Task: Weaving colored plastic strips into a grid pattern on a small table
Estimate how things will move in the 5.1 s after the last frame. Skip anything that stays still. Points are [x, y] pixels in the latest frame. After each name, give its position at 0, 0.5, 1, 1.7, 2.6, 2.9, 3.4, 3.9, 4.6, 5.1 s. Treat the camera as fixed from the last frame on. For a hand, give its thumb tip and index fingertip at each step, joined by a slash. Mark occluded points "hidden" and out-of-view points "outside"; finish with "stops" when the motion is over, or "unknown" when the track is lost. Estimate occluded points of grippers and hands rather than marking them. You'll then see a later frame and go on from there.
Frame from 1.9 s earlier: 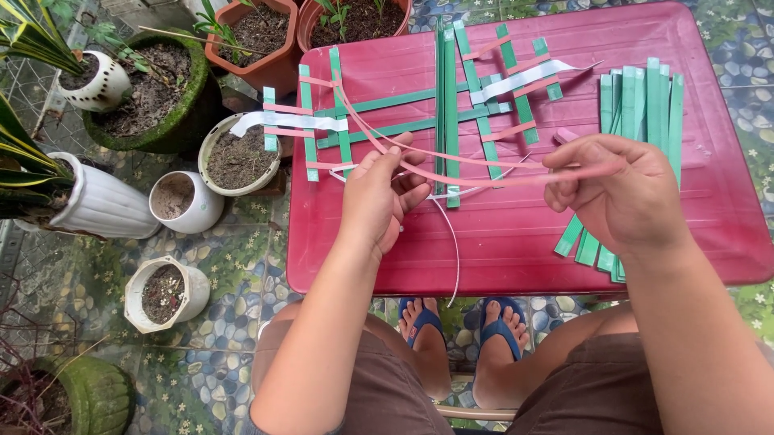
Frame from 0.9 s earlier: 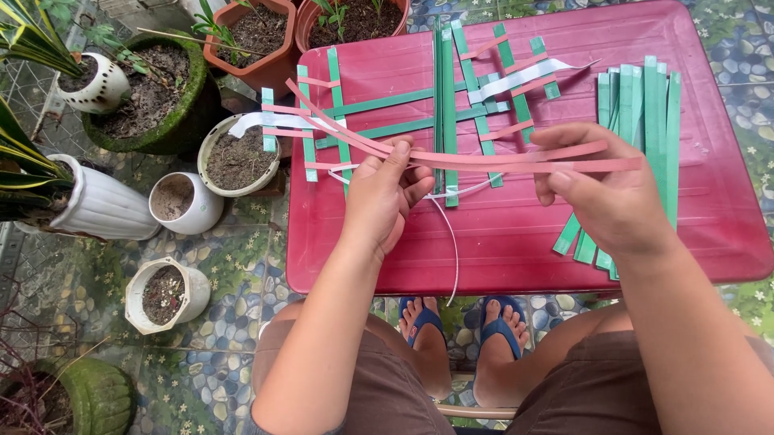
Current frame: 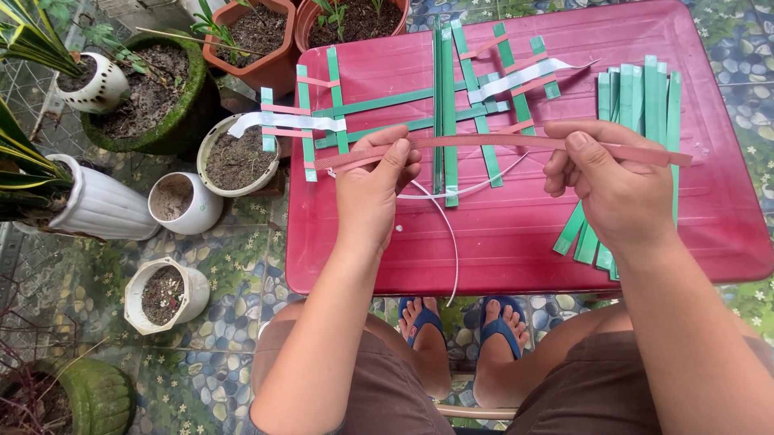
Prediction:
pair of long pink plastic strips: [498, 140] [522, 126] [541, 123] [543, 121] [570, 116] [607, 116] [628, 132] [632, 171] [646, 162] [649, 166]
left hand: [405, 143]/[404, 132] [375, 134]/[386, 120] [334, 136]/[380, 125] [340, 139]/[383, 120] [369, 136]/[392, 118] [413, 153]/[427, 131] [435, 162]/[438, 137] [463, 171]/[477, 164] [478, 184]/[489, 171] [479, 186]/[490, 177]
right hand: [571, 135]/[547, 129] [586, 127]/[566, 120] [607, 116]/[583, 116] [607, 116]/[586, 114] [620, 114]/[595, 107] [646, 121]/[618, 109] [605, 117]/[579, 119] [526, 156]/[517, 155] [520, 164]/[512, 162] [499, 179]/[495, 178]

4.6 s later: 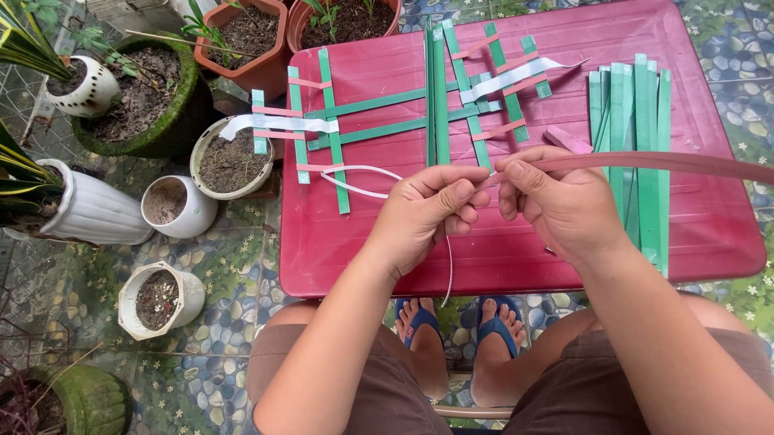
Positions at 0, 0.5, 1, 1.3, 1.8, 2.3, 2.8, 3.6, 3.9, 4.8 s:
pair of long pink plastic strips: [635, 160] [639, 164] [624, 150] [616, 139] [613, 139] [600, 129] [604, 133] [623, 207] [638, 202] [637, 194]
left hand: [470, 184]/[480, 171] [471, 186]/[481, 177] [450, 190]/[461, 183] [441, 186]/[453, 188] [431, 183]/[441, 188] [413, 173]/[425, 177] [411, 163]/[422, 162] [477, 191]/[484, 182] [461, 180]/[466, 167] [477, 194]/[477, 190]
right hand: [511, 164]/[503, 162] [490, 179]/[487, 177] [506, 170]/[505, 167] [529, 157]/[524, 164] [545, 143]/[541, 152] [599, 109]/[587, 122] [546, 146]/[524, 182] [490, 179]/[487, 162] [500, 170]/[502, 165] [491, 175]/[506, 181]

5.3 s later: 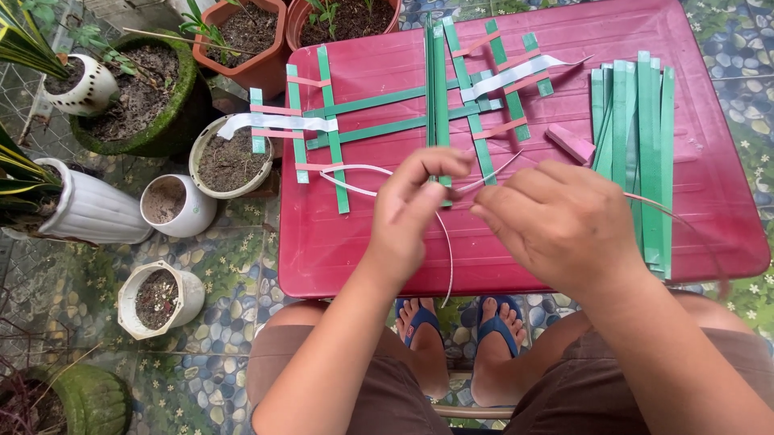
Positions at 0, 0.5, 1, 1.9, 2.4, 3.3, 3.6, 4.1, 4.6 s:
pair of long pink plastic strips: [623, 195] [574, 213] [611, 204] [616, 216] [618, 223] [598, 220] [585, 214] [565, 214] [554, 214]
left hand: [438, 185]/[464, 174] [413, 186]/[487, 137] [468, 199]/[485, 168] [472, 196]/[477, 200] [488, 198]/[485, 188] [485, 199]/[484, 187] [471, 191]/[472, 179] [484, 200]/[478, 201] [470, 192]/[472, 190]
right hand: [475, 196]/[490, 205] [447, 222]/[464, 241] [470, 198]/[494, 211] [495, 185]/[502, 194] [503, 181]/[506, 199] [497, 186]/[506, 206] [500, 185]/[504, 200] [499, 187]/[510, 209] [492, 197]/[503, 217]

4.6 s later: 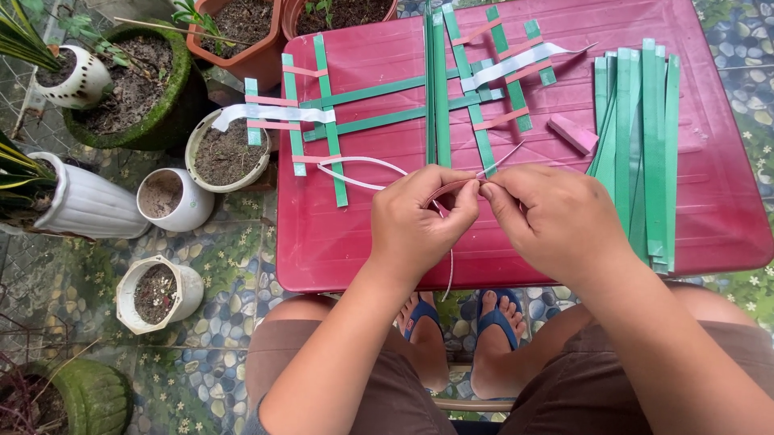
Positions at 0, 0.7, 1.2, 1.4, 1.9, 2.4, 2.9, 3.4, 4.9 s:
pair of long pink plastic strips: [556, 205] [544, 205] [532, 204] [524, 204] [519, 201] [503, 194] [488, 191] [481, 193] [476, 204]
left hand: [471, 184]/[473, 181] [476, 176]/[484, 173] [481, 181]/[494, 175] [479, 183]/[492, 173] [482, 182]/[488, 180] [474, 173]/[480, 164] [475, 182]/[485, 176] [481, 184]/[487, 178] [477, 183]/[485, 166]
right hand: [493, 188]/[504, 209] [494, 185]/[493, 204] [498, 184]/[494, 200] [493, 182]/[488, 194] [488, 186]/[493, 211] [491, 185]/[488, 204] [483, 185]/[482, 204] [489, 185]/[490, 204] [486, 185]/[483, 217]

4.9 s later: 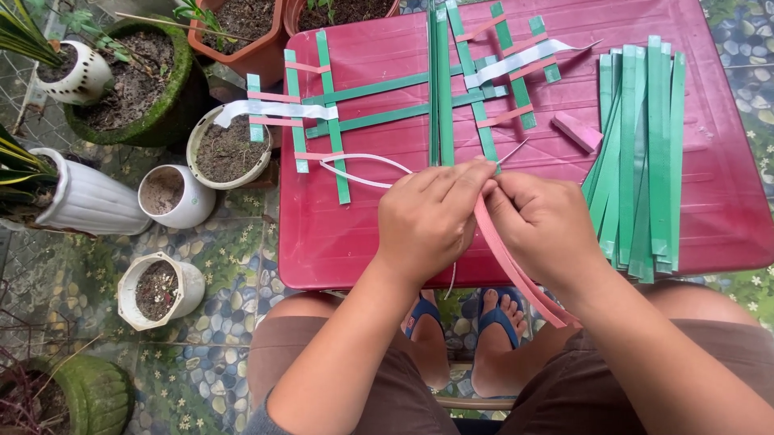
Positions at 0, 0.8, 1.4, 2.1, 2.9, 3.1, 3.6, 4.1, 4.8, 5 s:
pair of long pink plastic strips: [481, 203] [474, 203] [470, 195] [467, 195] [475, 185] [459, 193] [461, 184] [461, 191] [457, 188] [458, 172]
left hand: [483, 182]/[491, 164] [473, 177]/[482, 182] [475, 177]/[488, 171] [477, 179]/[494, 170] [481, 181]/[495, 189] [474, 171]/[490, 165] [485, 175]/[484, 178] [478, 175]/[491, 172] [468, 173]/[485, 166] [466, 165]/[488, 166]

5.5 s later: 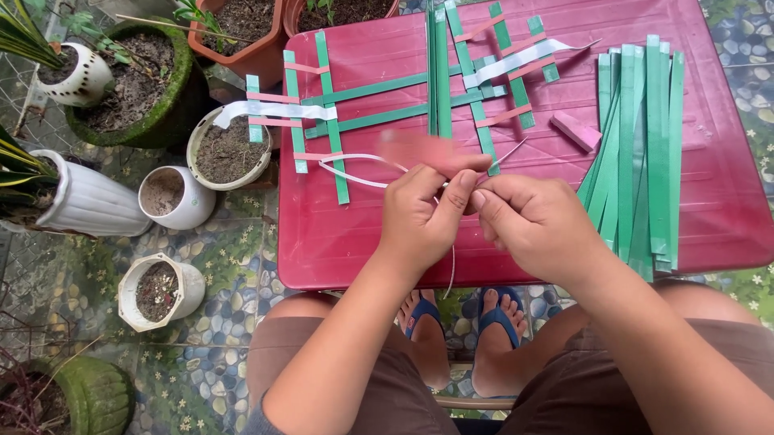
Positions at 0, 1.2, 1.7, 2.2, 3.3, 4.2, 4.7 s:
pair of long pink plastic strips: [455, 169] [445, 175] [434, 167] [479, 208] [409, 167] [456, 211] [400, 187]
left hand: [472, 170]/[486, 161] [473, 173]/[491, 167] [481, 179]/[494, 170] [483, 187]/[494, 164] [470, 174]/[487, 164] [475, 175]/[488, 164] [479, 171]/[499, 162]
right hand: [480, 191]/[477, 225] [485, 181]/[485, 212] [488, 183]/[484, 216] [484, 185]/[489, 216] [482, 185]/[481, 210] [485, 184]/[487, 220] [489, 187]/[490, 224]

